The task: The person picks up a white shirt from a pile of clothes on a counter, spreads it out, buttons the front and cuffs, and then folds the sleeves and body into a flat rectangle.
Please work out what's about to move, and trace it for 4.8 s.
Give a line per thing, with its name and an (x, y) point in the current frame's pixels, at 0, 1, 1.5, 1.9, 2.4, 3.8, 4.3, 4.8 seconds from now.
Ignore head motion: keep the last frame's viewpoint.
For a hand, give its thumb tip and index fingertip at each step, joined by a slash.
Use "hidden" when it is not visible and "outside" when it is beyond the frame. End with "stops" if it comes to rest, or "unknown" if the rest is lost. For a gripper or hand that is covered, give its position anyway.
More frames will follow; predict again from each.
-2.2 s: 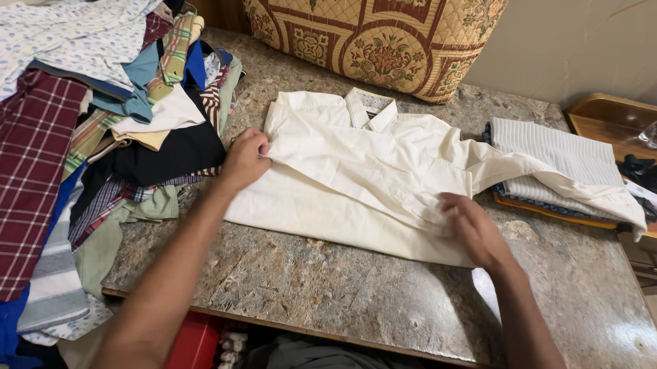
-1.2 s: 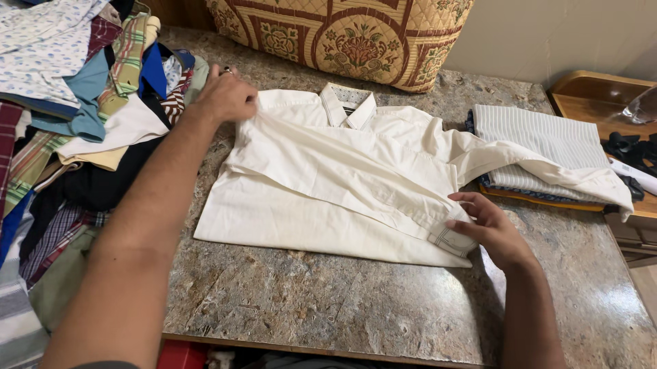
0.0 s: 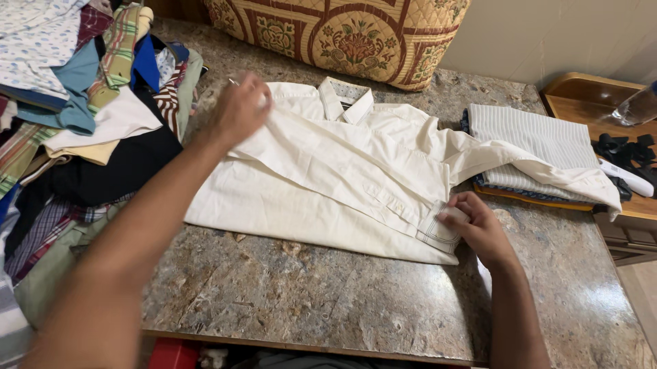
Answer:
white long-sleeved shirt: (328, 170) (325, 171) (327, 169) (326, 163) (328, 170) (324, 172) stops
left hand: (265, 100)/(260, 93) (221, 150)/(218, 146) (324, 176)/(322, 166) (380, 217)/(390, 196) (284, 118)/(325, 117) (213, 180)/(219, 165) (201, 181)/(204, 168) (292, 191)/(294, 157)
right hand: (440, 217)/(448, 207) (431, 228)/(439, 220) (594, 162)/(579, 178) (607, 163)/(610, 159) (387, 139)/(382, 125) (434, 126)/(439, 115) (379, 174)/(401, 144) (349, 169)/(352, 143)

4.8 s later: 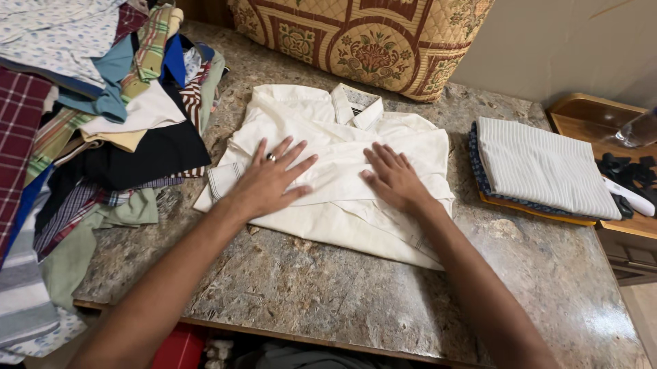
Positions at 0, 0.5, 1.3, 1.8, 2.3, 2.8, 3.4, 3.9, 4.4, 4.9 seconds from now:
white long-sleeved shirt: (337, 174) (343, 172) (340, 170) (321, 168) (310, 167) (316, 164) (315, 165) (316, 165) (318, 164) (323, 174)
left hand: (310, 190)/(314, 158) (321, 194)/(315, 164) (452, 167)/(449, 163) (405, 125)/(400, 106) (390, 101)/(365, 87) (401, 112)/(398, 95) (383, 113)/(393, 114) (405, 134)/(396, 132) (411, 151)/(410, 125) (278, 158)/(255, 128)
right hand: (365, 172)/(369, 148) (432, 149)/(450, 135) (440, 231)/(468, 237) (388, 210)/(390, 184) (368, 192)/(377, 181) (345, 203)/(368, 168) (343, 203)/(364, 168) (349, 197)/(363, 169) (335, 217)/(352, 179) (307, 146)/(317, 146)

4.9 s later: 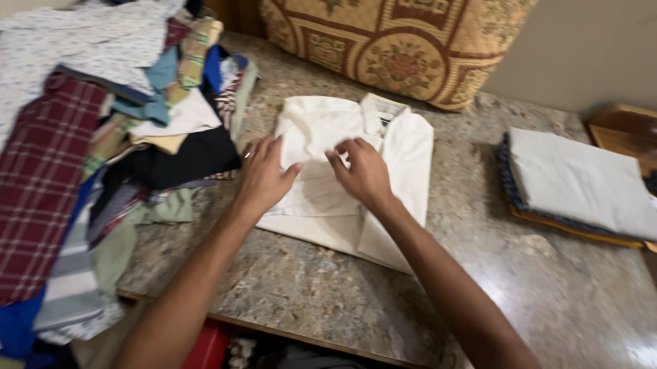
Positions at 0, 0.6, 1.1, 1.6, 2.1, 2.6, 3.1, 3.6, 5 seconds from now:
white long-sleeved shirt: (344, 182) (346, 173) (360, 179) (368, 181) (365, 181) (366, 183) (367, 186) (375, 171) (375, 157)
left hand: (301, 166)/(281, 136) (266, 186)/(262, 167) (338, 225)/(354, 205) (357, 224)/(361, 207) (363, 128)/(356, 106) (368, 138)/(353, 113) (309, 175)/(332, 166) (323, 172)/(329, 166) (338, 129)/(332, 116)
right hand: (329, 154)/(339, 155) (274, 124)/(291, 119) (368, 117)/(380, 115) (371, 130)/(385, 116) (334, 187)/(354, 156) (333, 198)/(357, 165) (438, 216)/(411, 197) (422, 208)/(420, 186) (420, 158)/(422, 142)

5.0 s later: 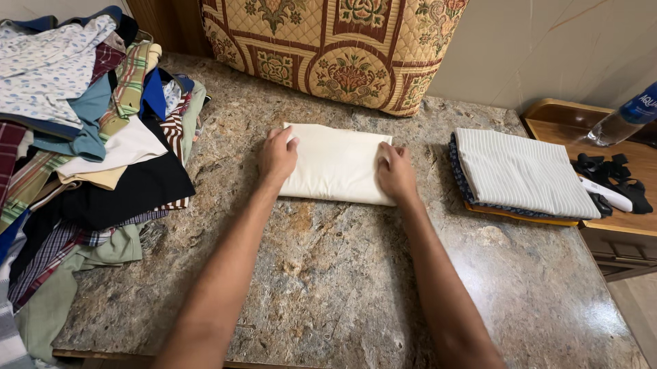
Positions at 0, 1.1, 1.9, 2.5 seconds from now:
left hand: (296, 140)/(289, 127) (334, 165)/(335, 146) (299, 143)/(270, 140) (295, 142)/(292, 131)
right hand: (380, 161)/(380, 144) (337, 167)/(343, 144) (383, 160)/(403, 161) (396, 157)/(399, 143)

